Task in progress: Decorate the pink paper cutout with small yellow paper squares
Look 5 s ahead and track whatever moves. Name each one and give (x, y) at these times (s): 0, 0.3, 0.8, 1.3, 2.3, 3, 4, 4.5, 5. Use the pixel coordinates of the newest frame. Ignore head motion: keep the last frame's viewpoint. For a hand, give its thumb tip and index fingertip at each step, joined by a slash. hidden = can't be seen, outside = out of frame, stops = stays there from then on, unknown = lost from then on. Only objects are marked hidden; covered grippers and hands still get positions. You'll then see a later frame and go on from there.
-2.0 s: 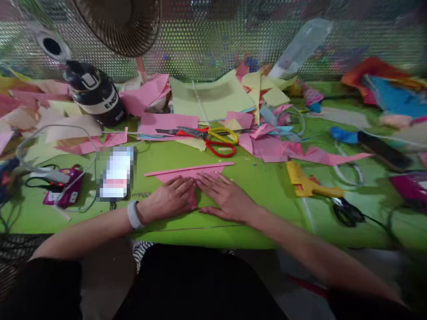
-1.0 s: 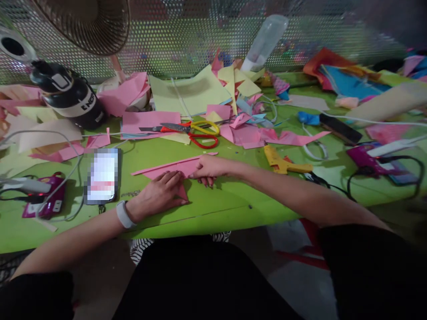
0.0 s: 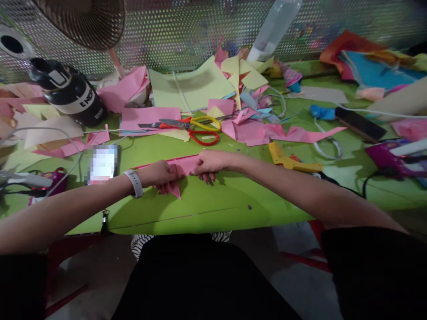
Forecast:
left hand: (185, 177)/(174, 190) (175, 177)/(161, 192) (177, 196)/(181, 164) (177, 197)/(179, 165) (177, 196)/(180, 164) (176, 196)/(179, 163) (176, 195)/(180, 173) (176, 196)/(182, 172) (177, 195)/(183, 170)
right hand: (189, 177)/(200, 179) (191, 177)/(202, 179) (206, 169)/(215, 173) (190, 199)/(187, 188) (179, 179)/(175, 179) (180, 169)/(181, 169) (186, 162)/(185, 164) (192, 175)/(187, 170) (192, 174)/(186, 170)

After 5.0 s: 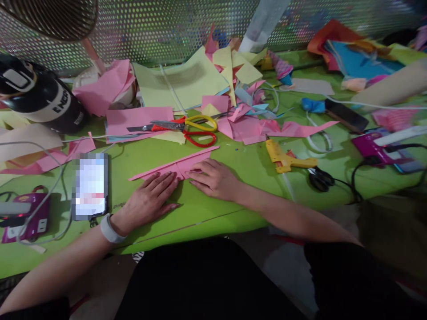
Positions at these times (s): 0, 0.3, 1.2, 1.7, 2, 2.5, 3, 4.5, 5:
left hand: (178, 206)/(183, 179) (178, 206)/(183, 178) (177, 207)/(181, 179) (180, 211)/(180, 181) (178, 211)/(179, 181) (167, 216)/(171, 186) (168, 219)/(170, 186) (183, 184)/(169, 200) (177, 187)/(159, 205)
right hand: (192, 181)/(185, 177) (192, 181)/(185, 178) (192, 181)/(187, 176) (187, 203)/(179, 180) (185, 204)/(180, 180) (186, 201)/(181, 181) (170, 186)/(182, 188) (181, 184)/(192, 184) (182, 185)/(194, 185)

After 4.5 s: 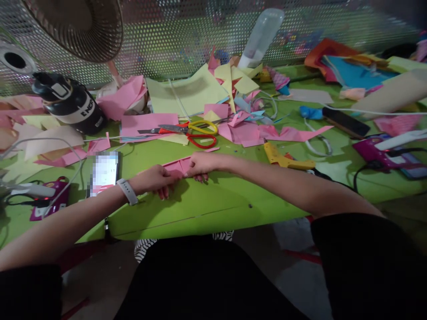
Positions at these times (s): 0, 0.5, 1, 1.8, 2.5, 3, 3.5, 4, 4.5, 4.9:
folded pink paper: (179, 167) (180, 168) (180, 167) (179, 163) (177, 160) (175, 158) (177, 163) (178, 170) (150, 150) (150, 153)
left hand: (184, 178)/(171, 192) (179, 182)/(162, 196) (172, 172)/(170, 171) (174, 177)/(180, 171) (169, 179)/(169, 186) (179, 159)/(181, 157) (177, 160)/(177, 161) (180, 163)/(177, 160) (159, 145)/(150, 141) (158, 149)/(154, 143)
right hand: (183, 180)/(193, 180) (183, 180)/(195, 181) (183, 177)/(193, 180) (184, 165)/(181, 162) (193, 152)/(191, 156) (194, 158)/(190, 159) (189, 161)/(187, 166) (183, 168)/(189, 175) (182, 176)/(187, 181) (193, 164)/(198, 173)

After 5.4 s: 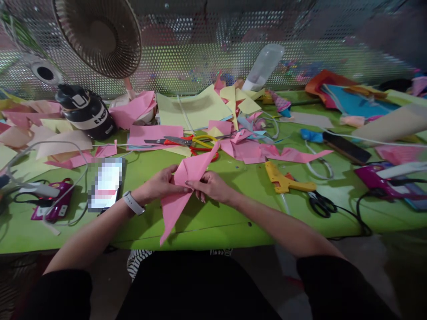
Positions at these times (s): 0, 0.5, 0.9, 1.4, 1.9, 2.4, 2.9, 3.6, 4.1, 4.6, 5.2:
folded pink paper: (185, 180) (204, 152) (196, 153) (164, 153) (185, 179) (188, 182) (188, 181) (187, 177) stops
left hand: (192, 191)/(191, 174) (196, 188)/(196, 167) (199, 163)/(199, 165) (163, 159)/(161, 164) (187, 180)/(179, 185) (182, 205)/(188, 188) (182, 211)/(189, 189) (181, 210)/(187, 191) (181, 209)/(184, 190) (181, 209)/(187, 187) (182, 209)/(185, 191)
right hand: (184, 187)/(193, 194) (211, 155)/(210, 175) (206, 162)/(202, 175) (220, 153)/(214, 150) (193, 200)/(181, 198) (195, 210)/(182, 202) (200, 216)/(190, 215) (186, 198)/(188, 202) (184, 192)/(185, 186) (189, 204)/(187, 201) (186, 197)/(189, 199)

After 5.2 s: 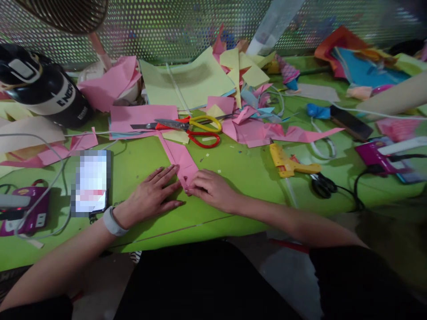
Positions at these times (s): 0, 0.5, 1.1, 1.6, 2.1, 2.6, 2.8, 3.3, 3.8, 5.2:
left hand: (182, 205)/(183, 184) (183, 205)/(183, 170) (181, 205)/(186, 177) (181, 205)/(186, 178) (180, 205)/(188, 180) (180, 205)/(190, 179) (181, 206)/(184, 171) (181, 205)/(183, 175) (181, 204)/(185, 174) (180, 210)/(191, 195)
right hand: (185, 191)/(189, 193) (184, 184)/(191, 187) (185, 184)/(190, 186) (187, 189)/(197, 189) (188, 187)/(196, 188) (189, 186)/(196, 188) (187, 189)/(196, 189) (187, 195)/(187, 191) (186, 195)/(188, 194) (187, 191)/(191, 193)

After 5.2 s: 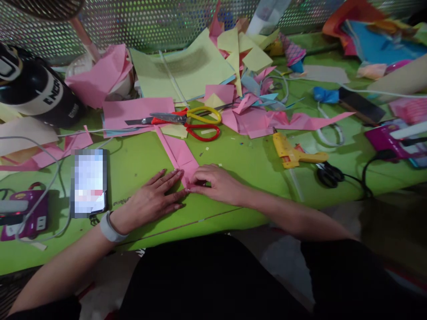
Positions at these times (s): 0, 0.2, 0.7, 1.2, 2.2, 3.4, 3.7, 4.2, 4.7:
left hand: (180, 207)/(190, 191) (180, 207)/(189, 192) (181, 207)/(183, 179) (181, 207)/(182, 181) (179, 206)/(185, 180) (181, 209)/(185, 173) (181, 208)/(184, 174) (180, 209)/(183, 176) (181, 208)/(180, 167)
right hand: (187, 188)/(191, 189) (187, 189)/(192, 190) (182, 184)/(188, 184) (182, 184)/(187, 180) (189, 182)/(185, 183) (186, 191)/(187, 191) (186, 191)/(188, 190) (185, 189)/(188, 188) (184, 183)/(187, 183)

